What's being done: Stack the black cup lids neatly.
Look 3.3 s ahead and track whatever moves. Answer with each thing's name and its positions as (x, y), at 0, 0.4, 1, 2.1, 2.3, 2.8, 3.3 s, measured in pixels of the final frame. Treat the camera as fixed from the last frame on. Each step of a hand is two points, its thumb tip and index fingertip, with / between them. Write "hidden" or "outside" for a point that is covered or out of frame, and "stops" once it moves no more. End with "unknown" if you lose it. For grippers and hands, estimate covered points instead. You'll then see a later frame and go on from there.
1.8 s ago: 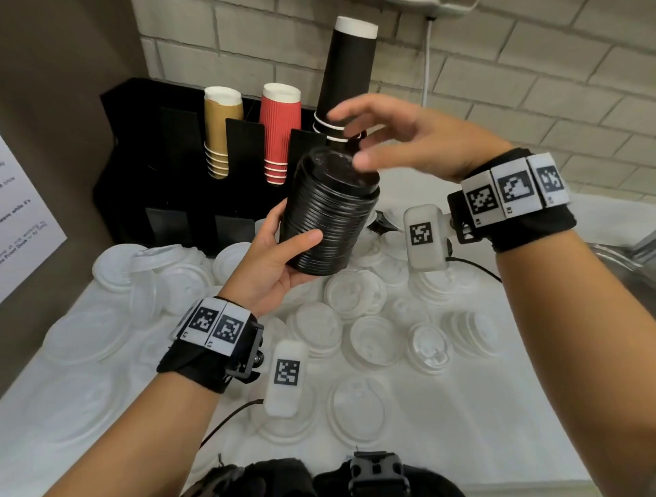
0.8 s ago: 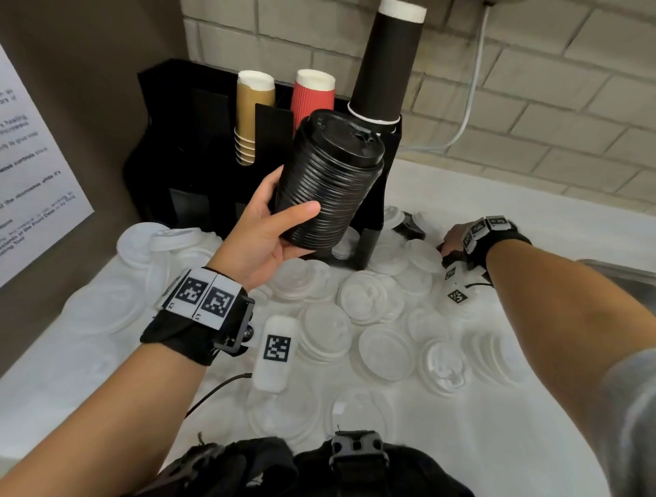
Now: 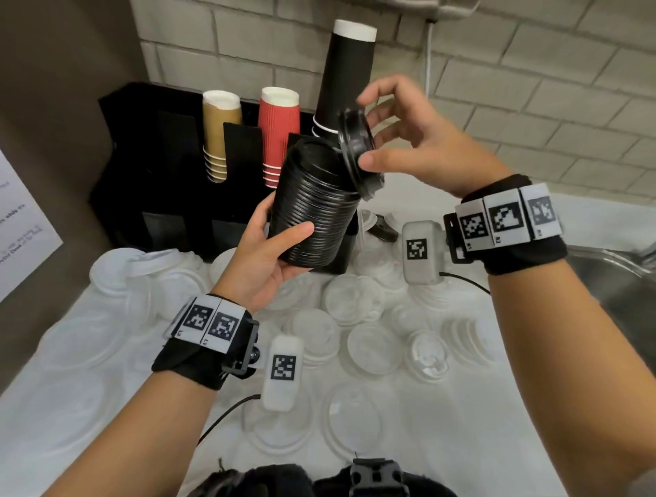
stack of black lids: (315, 205) (326, 208) (317, 199) (270, 183) (271, 185) (278, 200) (279, 207)
black cup lid: (359, 154) (349, 156) (329, 153) (278, 137) (277, 139) (285, 151) hidden
black cup lid: (382, 227) (382, 227) (382, 227) (379, 238) (386, 235) (383, 164) (299, 153)
left hand: (310, 226)/(296, 190) (316, 235)/(303, 193) (304, 224)/(293, 189) (259, 212)/(246, 178) (260, 212)/(246, 181) (266, 226)/(256, 194) (265, 241)/(255, 201)
right hand: (359, 162)/(364, 112) (339, 159)/(334, 131) (348, 109)/(350, 94) (375, 244)/(380, 222) (372, 234)/(383, 211) (394, 162)/(389, 138) (293, 164)/(291, 129)

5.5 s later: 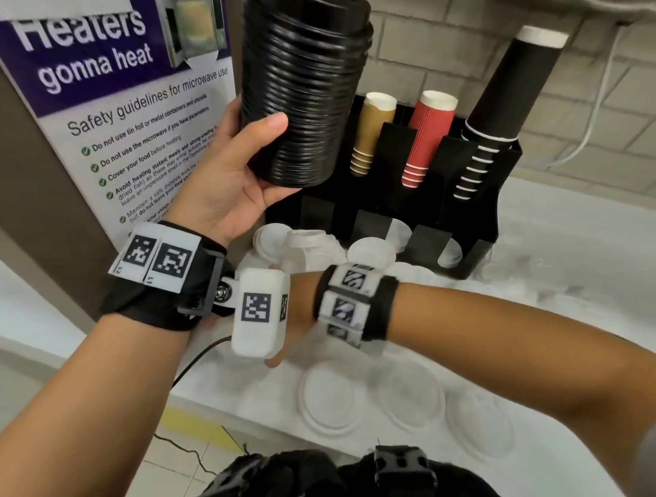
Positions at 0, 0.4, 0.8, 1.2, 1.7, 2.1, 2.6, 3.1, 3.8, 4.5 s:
stack of black lids: (302, 90) (312, 87) (304, 85) (303, 69) (326, 90) (330, 100) (357, 130) (344, 169) (277, 227) (251, 286)
black cup lid: (316, 10) (327, 6) (318, 5) (328, 7) (339, 10) (342, 22) (365, 65) (323, 133) (275, 174) (244, 256)
left hand: (281, 121)/(278, 94) (291, 120)/(284, 91) (285, 116)/(279, 89) (284, 104)/(284, 82) (306, 126)/(303, 99) (311, 139)/(307, 109) (344, 182)/(339, 137) (370, 219)/(325, 155) (298, 218)/(270, 166) (268, 295)/(221, 274)
right hand: (265, 359)/(250, 328) (354, 286)/(324, 236) (258, 284)/(252, 267) (283, 288)/(260, 239) (347, 449)/(274, 397) (360, 406)/(298, 364) (353, 241)/(372, 178) (361, 230)/(379, 172) (296, 275)/(289, 226) (269, 319)/(264, 273)

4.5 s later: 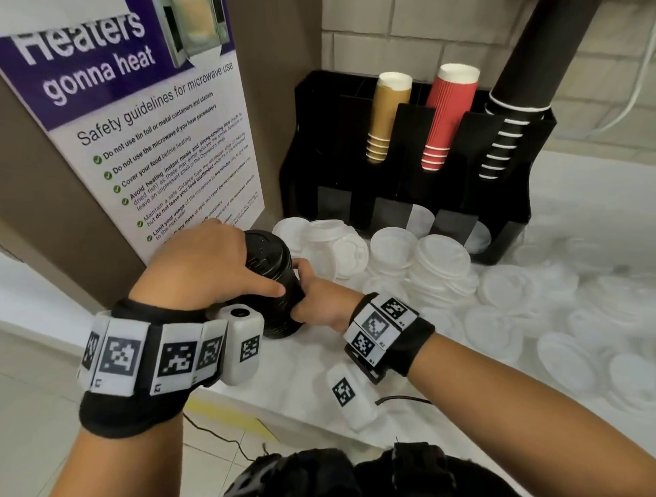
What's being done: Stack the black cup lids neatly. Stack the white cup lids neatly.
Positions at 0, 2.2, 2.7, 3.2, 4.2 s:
stack of black lids: (269, 282) (253, 253) stops
stack of white lids: hidden hidden hidden (418, 197) (379, 174)
left hand: (286, 290)/(239, 271) (370, 225)/(373, 212) (370, 221)/(374, 210) (372, 221)/(378, 210) (389, 152)/(395, 110)

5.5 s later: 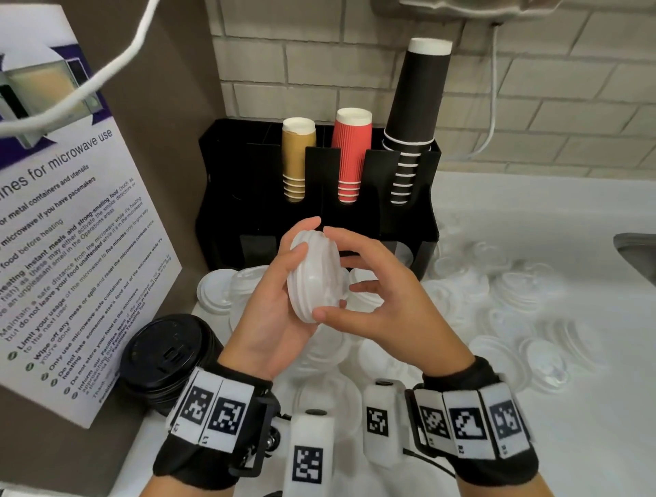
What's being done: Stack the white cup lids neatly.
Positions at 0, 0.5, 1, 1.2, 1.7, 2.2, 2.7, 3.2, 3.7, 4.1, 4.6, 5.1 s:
stack of white lids: (316, 277) (244, 251) (242, 247) (245, 245) (245, 232) (297, 245) (277, 239) (246, 234) (295, 249) (337, 265) (345, 270) (308, 256)
white cup lid: (330, 400) (330, 400) (330, 400) (329, 412) (310, 310) (313, 241) (287, 235) (257, 231) (303, 247) hidden hidden hidden
white cup lid: hidden hidden (372, 281) (372, 281) (372, 281) (372, 281) (372, 281) (375, 287) (386, 263) (366, 265) (366, 270) (326, 256)
left hand: (304, 248)/(325, 220) (215, 221)/(257, 220) (224, 217)/(252, 207) (224, 212)/(261, 204) (232, 201)/(246, 182) (291, 206)/(315, 201) (269, 213)/(280, 194) (234, 205)/(248, 190) (284, 215)/(304, 206) (332, 237)/(366, 234) (340, 239)/(366, 235) (311, 236)/(328, 223)
right hand: (314, 311)/(326, 231) (334, 297)/(325, 267) (327, 427)/(277, 368) (353, 428)/(284, 397) (322, 341)/(285, 281) (314, 271)/(303, 202) (356, 224)/(351, 211) (353, 301)/(364, 262) (371, 260)/(366, 236) (356, 277)/(357, 222) (345, 290)/(351, 233) (362, 259)/(370, 201)

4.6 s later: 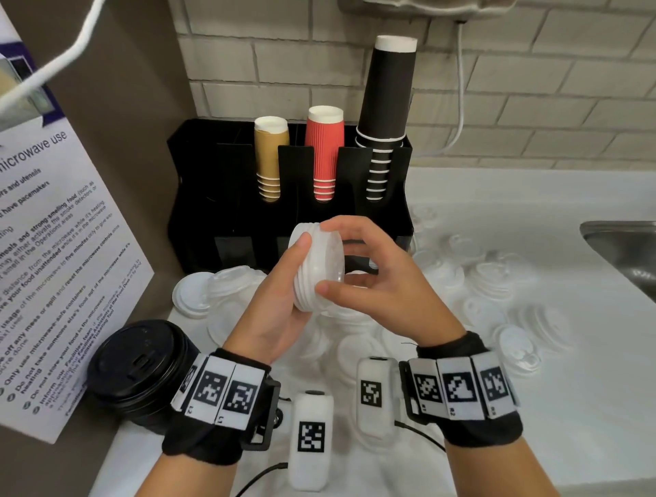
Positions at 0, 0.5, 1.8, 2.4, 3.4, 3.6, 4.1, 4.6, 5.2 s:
stack of white lids: (316, 267) (278, 255) (204, 234) (281, 260) (272, 260) (239, 242) (137, 221) (133, 217) (141, 207)
white cup lid: (329, 265) (289, 253) (212, 228) hidden hidden hidden hidden hidden hidden
white cup lid: hidden hidden (300, 287) (303, 250) (287, 256) (255, 238) (154, 215) (152, 209) (161, 200)
left hand: (308, 236)/(337, 231) (279, 234)/(298, 221) (190, 205)/(207, 187) (280, 232)/(289, 207) (279, 244)/(275, 210) (239, 224)/(235, 194) (120, 192)/(126, 170) (118, 189)/(122, 165) (132, 177)/(134, 154)
right hand: (315, 287)/(320, 230) (330, 255)/(336, 198) (311, 321)/(269, 261) (310, 281)/(296, 210) (288, 291)/(276, 218) (275, 245)/(275, 188) (216, 291)/(214, 259) (274, 302)/(253, 279) (190, 299)/(180, 280)

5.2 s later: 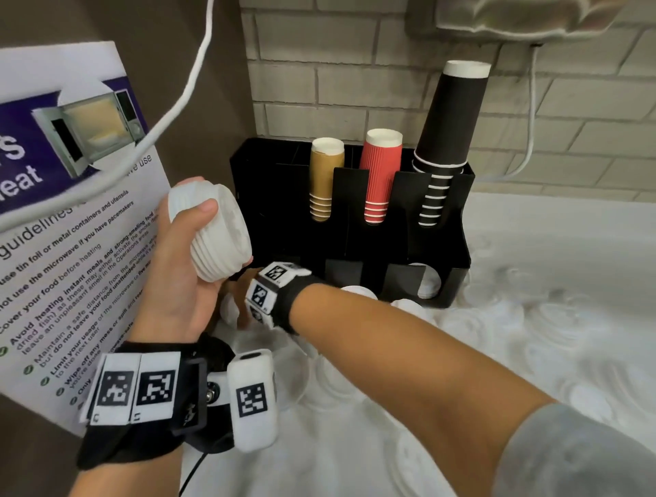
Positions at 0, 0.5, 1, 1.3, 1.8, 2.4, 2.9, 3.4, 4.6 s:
stack of white lids: (211, 231) (203, 231) (193, 233) (191, 237) (198, 236) (205, 235) (198, 242) (238, 242) (264, 241)
white cup lid: (230, 224) (221, 225) (212, 226) (210, 229) (218, 230) (224, 228) (218, 235) (258, 236) hidden
white cup lid: (234, 310) (252, 323) (251, 346) (251, 346) (251, 346) (251, 346) (251, 346) hidden hidden
white cup lid: hidden hidden hidden hidden hidden (289, 324) (274, 324) (324, 267) (287, 238)
left hand: (208, 203)/(209, 179) (196, 206)/(201, 183) (187, 208)/(190, 181) (184, 210)/(189, 185) (190, 212)/(196, 184) (198, 208)/(203, 185) (193, 218)/(196, 187) (240, 223)/(237, 195) (268, 219)/(261, 191)
right hand: (238, 314)/(229, 294) (244, 336)/(230, 303) (258, 320)/(260, 321) (287, 318)/(290, 311) (302, 341)/(286, 309) (280, 306)/(271, 271) (284, 342)/(262, 293) (309, 284)/(309, 221) (289, 258)/(285, 260)

